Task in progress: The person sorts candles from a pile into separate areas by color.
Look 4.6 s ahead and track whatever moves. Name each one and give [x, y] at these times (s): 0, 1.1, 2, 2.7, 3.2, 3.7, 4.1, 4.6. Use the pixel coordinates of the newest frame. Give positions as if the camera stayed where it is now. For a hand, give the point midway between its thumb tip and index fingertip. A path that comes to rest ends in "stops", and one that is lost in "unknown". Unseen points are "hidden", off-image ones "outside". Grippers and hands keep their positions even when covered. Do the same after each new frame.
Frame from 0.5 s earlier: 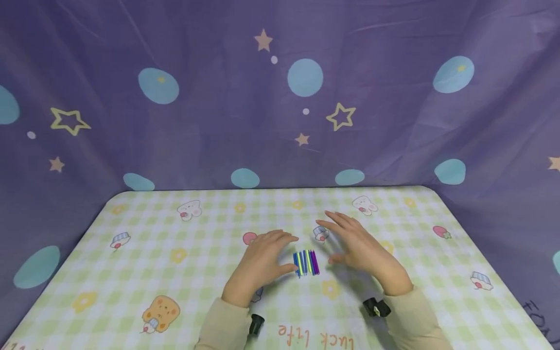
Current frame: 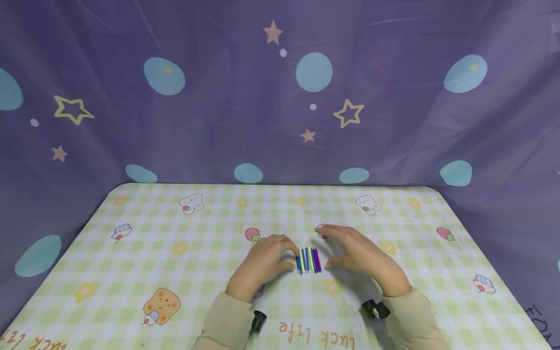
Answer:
blue candle: [298, 263] [295, 265] [289, 265] [288, 261] [286, 259] [280, 255] [276, 253] [244, 242]
blue candle: [313, 260] [313, 260] [314, 259] [315, 257] [317, 253] [315, 247] [313, 245] [311, 244]
left hand: [290, 261] [290, 264] [282, 266] [278, 261] [273, 260] [268, 257] [265, 253] [234, 241]
right hand: [316, 247] [310, 261] [306, 263] [306, 260] [306, 256] [311, 249] [311, 245] [311, 243]

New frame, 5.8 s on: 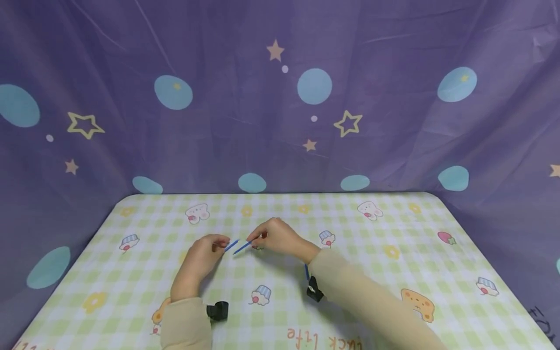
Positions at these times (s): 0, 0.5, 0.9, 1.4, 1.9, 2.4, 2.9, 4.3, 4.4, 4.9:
blue candle: [307, 268] [307, 268] [307, 268] [307, 268] [307, 268] [307, 268] [307, 268] [297, 262] stops
left hand: [219, 244] [219, 246] [221, 243] [237, 238] [266, 247] [294, 262] [298, 268] [284, 266] stops
right hand: [244, 243] [236, 244] [240, 241] [281, 241] [300, 251] [308, 257] [307, 263] [306, 267] stops

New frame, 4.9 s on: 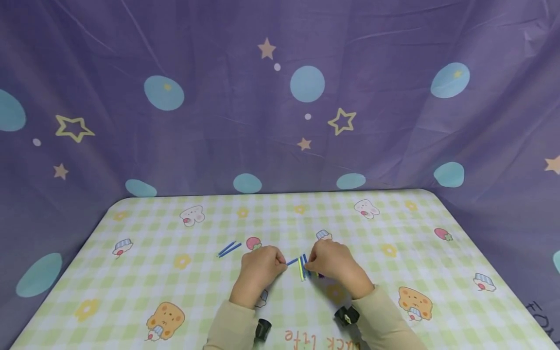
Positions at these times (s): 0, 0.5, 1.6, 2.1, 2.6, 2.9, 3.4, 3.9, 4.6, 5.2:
blue candle: [291, 262] [284, 258] [234, 244] stops
blue candle: [306, 263] [305, 262] [303, 260] [300, 252] [277, 246] [256, 248] [232, 252] [236, 254] hidden hidden
left hand: [279, 267] [268, 264] [223, 252] [224, 251] [225, 247] [222, 243] [216, 242] [220, 242] [256, 244] [272, 252]
right hand: [300, 269] [300, 270] [302, 269] [299, 262] [276, 251] [255, 249] [233, 248] [236, 250] [280, 251] [293, 263]

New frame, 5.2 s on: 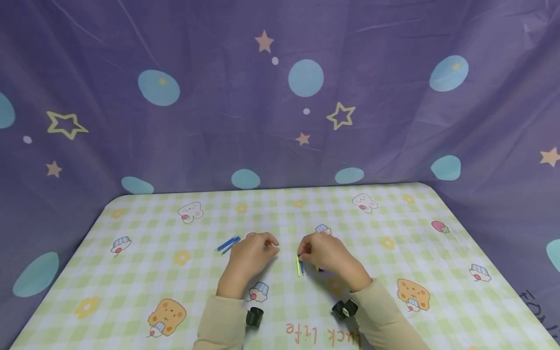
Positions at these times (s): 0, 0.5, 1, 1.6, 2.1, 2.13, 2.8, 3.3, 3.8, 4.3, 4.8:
blue candle: [301, 264] [302, 262] [302, 253] [300, 251] [272, 246] [269, 246] [240, 254] [241, 255] stops
left hand: [272, 248] [282, 254] [291, 263] [283, 257] [254, 243] [252, 242] [219, 239] [218, 242] [239, 240] [263, 246] [285, 259]
right hand: [293, 258] [295, 259] [297, 255] [297, 254] [267, 250] [265, 249] [237, 252] [236, 251] [265, 248] [296, 248] [313, 253]

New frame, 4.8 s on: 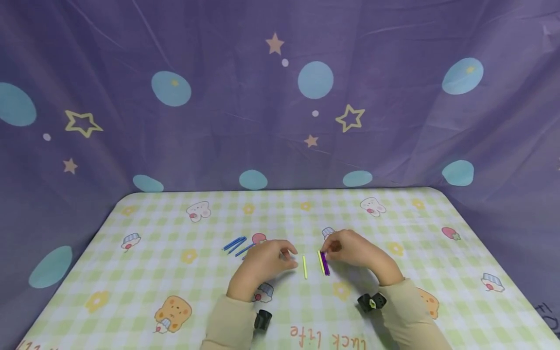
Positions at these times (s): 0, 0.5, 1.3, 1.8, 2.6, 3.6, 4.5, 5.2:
purple candle: [326, 263] [326, 263] [325, 256] [334, 253] [333, 251] [331, 238] [322, 220] [324, 220]
purple candle: [324, 263] [324, 263] [324, 263] [324, 263] [325, 267] [324, 258] [325, 249] [323, 236]
left hand: [290, 260] [299, 267] [302, 266] [316, 257] [316, 263] [313, 257] [314, 250] [311, 237]
right hand: [318, 255] [320, 260] [322, 261] [332, 258] [332, 255] [330, 242] [320, 221] [322, 222]

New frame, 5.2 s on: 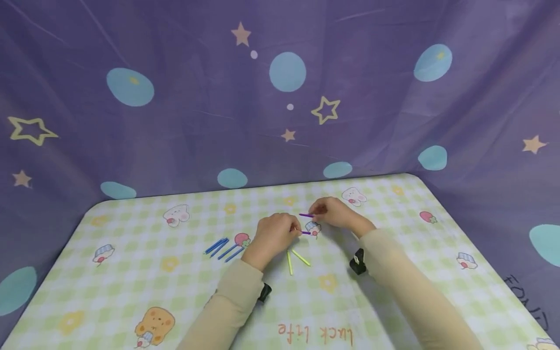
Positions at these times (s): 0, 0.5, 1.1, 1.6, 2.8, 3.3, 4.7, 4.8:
purple candle: [305, 232] [308, 219] stops
yellow candle: [302, 259] [302, 259] [302, 259] [302, 259] [303, 261] [297, 259] [332, 241] [331, 240]
left hand: [294, 234] [298, 219] [301, 218] [297, 214] [283, 253] [283, 263] stops
right hand: [305, 216] [318, 221] [323, 228] [322, 228] [292, 257] [298, 264] [335, 243] [335, 243]

